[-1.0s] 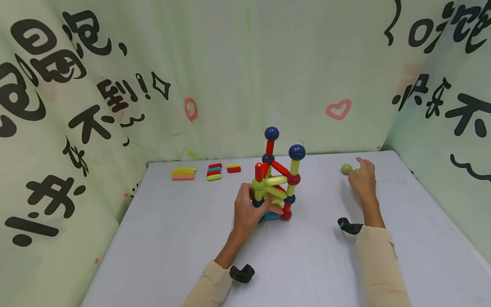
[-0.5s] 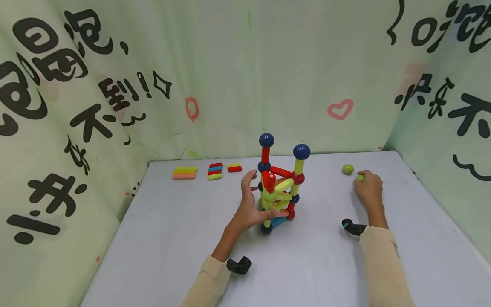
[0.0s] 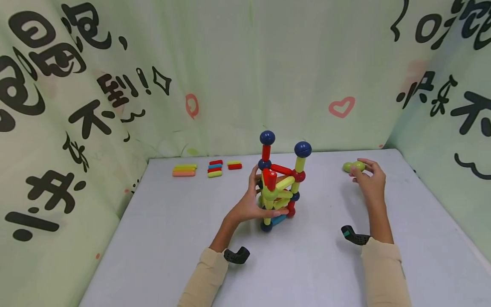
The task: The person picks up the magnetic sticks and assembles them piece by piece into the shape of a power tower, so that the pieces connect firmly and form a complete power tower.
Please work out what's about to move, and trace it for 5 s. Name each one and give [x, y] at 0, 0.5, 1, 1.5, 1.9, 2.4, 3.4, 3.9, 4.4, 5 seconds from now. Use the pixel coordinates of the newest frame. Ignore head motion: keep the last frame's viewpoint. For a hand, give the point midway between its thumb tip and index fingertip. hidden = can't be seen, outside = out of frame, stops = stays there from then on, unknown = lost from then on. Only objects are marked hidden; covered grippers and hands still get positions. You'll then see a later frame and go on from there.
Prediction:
magnetic stick tower: [278, 189] [275, 181] stops
large green ball: [358, 167] [332, 149] [294, 152] [297, 146] stops
long pink stick: [183, 174] [183, 174] [183, 174] [183, 174] [183, 174] [188, 174] [229, 148] [260, 141] [264, 145] [266, 145]
left hand: [276, 184] [279, 179] [277, 177] [276, 177] [250, 169] [198, 175] [236, 147] [262, 145] [268, 145] [244, 148]
right hand: [359, 162] [335, 147] [299, 151] [296, 158] [289, 168] stops

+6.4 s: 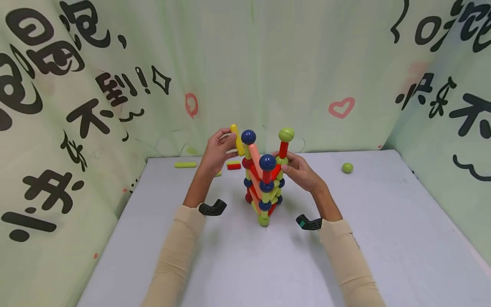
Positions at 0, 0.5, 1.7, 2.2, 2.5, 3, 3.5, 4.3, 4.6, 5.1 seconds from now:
magnetic stick tower: [265, 183] [266, 184] [264, 183] [272, 184] [279, 185] [282, 189] [281, 191] [288, 192] stops
large green ball: [286, 135] [286, 134] [282, 129] [296, 134] [307, 140] [317, 151] [319, 155] [323, 167] stops
long pink stick: [255, 159] [257, 160] [257, 159] [262, 151] [268, 149] [274, 158] [276, 161] [279, 163] stops
long yellow stick: [238, 141] [256, 131] [267, 143] [279, 145] [286, 149] [294, 157] [297, 159] [303, 167] stops
long green stick: [186, 165] [186, 165] [186, 165] [189, 164] [189, 167] [205, 160] [244, 170] [279, 190] [288, 184] [286, 180]
left hand: [243, 134] [261, 139] [246, 147] [196, 163] [194, 169] [212, 164] [252, 171] [285, 189] [294, 185] [290, 180]
right hand: [282, 161] [285, 153] [283, 160] [290, 168] [295, 173] [300, 180] [304, 178] [309, 181] [310, 183] [305, 186]

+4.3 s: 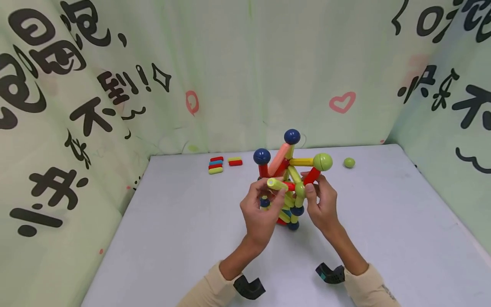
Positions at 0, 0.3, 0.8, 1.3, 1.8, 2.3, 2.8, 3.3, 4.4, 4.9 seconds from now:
long green stick: [278, 185] [286, 179] [285, 175] [284, 175] [285, 175] [286, 173] stops
short green stick: [216, 171] [216, 171] [216, 171] [216, 171] [216, 171] [217, 170] [218, 173] [240, 145] [278, 144] [278, 145]
left hand: [284, 184] [293, 180] [290, 175] [266, 165] [265, 157] [220, 166] [223, 174] [247, 149] [282, 139] [257, 142]

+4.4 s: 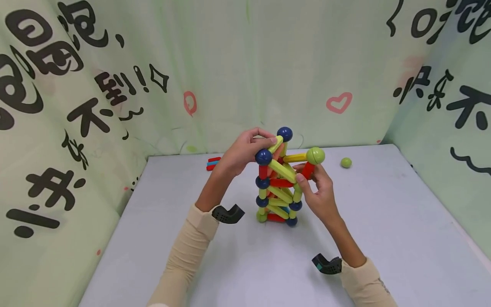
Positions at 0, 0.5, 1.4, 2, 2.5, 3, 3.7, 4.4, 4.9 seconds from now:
magnetic stick tower: [280, 185] [280, 185] [280, 185] [280, 185] [281, 186] [280, 185] [280, 185] [270, 187] [271, 186]
large green ball: [315, 156] [315, 156] [315, 156] [311, 157] [310, 158] [308, 158] [307, 147] [292, 139] [294, 140]
long pink stick: [278, 153] [278, 153] [278, 153] [278, 154] hidden hidden hidden [264, 168] [264, 168]
long yellow stick: [295, 158] [295, 158] [295, 158] [293, 159] hidden hidden [286, 154] [277, 150] [278, 151]
short green stick: [275, 144] [275, 145] [275, 145] [277, 145] [278, 143] [276, 145] [271, 150] [265, 153] [265, 153]
short red stick: [210, 168] [217, 163] [225, 157] [266, 138] [288, 157] [286, 158] [291, 156] [286, 154] [287, 154]
short blue stick: [213, 164] [213, 164] [213, 164] [213, 164] [213, 164] [213, 164] [215, 167] [237, 122] [266, 125]
left hand: [279, 140] [254, 143] [234, 158] [271, 141] [292, 158] [269, 142] [222, 167] [246, 125] [270, 126]
right hand: [302, 171] [302, 170] [303, 169] [303, 170] [304, 171] [297, 175] [294, 171] [287, 165] [292, 157]

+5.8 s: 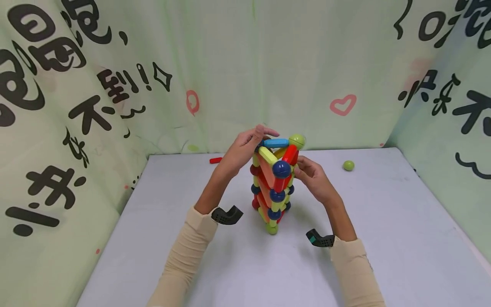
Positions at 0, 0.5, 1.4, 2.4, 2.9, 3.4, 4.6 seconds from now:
short red stick: [234, 164] [234, 164] [238, 166] [251, 119] [262, 126] stops
short red stick: [216, 160] [216, 160] [216, 160] [216, 160] [216, 160] [216, 160] [236, 136]
left hand: [278, 134] [255, 133] [243, 170] [258, 114] [270, 121] [239, 133] [245, 136]
right hand: [296, 164] [294, 167] [296, 170] [295, 170] [295, 171] [291, 181] [284, 207]

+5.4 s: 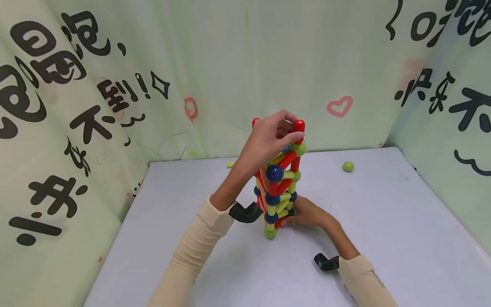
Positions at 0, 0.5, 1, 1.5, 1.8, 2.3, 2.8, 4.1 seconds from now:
small green ball: [348, 166] [348, 166] [348, 166] [348, 166] [348, 166] [348, 166] [348, 166] [326, 128]
short green stick: [231, 165] [231, 165] [236, 164] [232, 166] [221, 148] [266, 148] [277, 151] [279, 153]
left hand: [306, 130] [231, 110] [243, 165] [240, 166] [232, 150] [271, 149] [284, 152] [262, 135]
right hand: [284, 210] [284, 210] [285, 207] [289, 206] [289, 207] [289, 207] [292, 204] [329, 127]

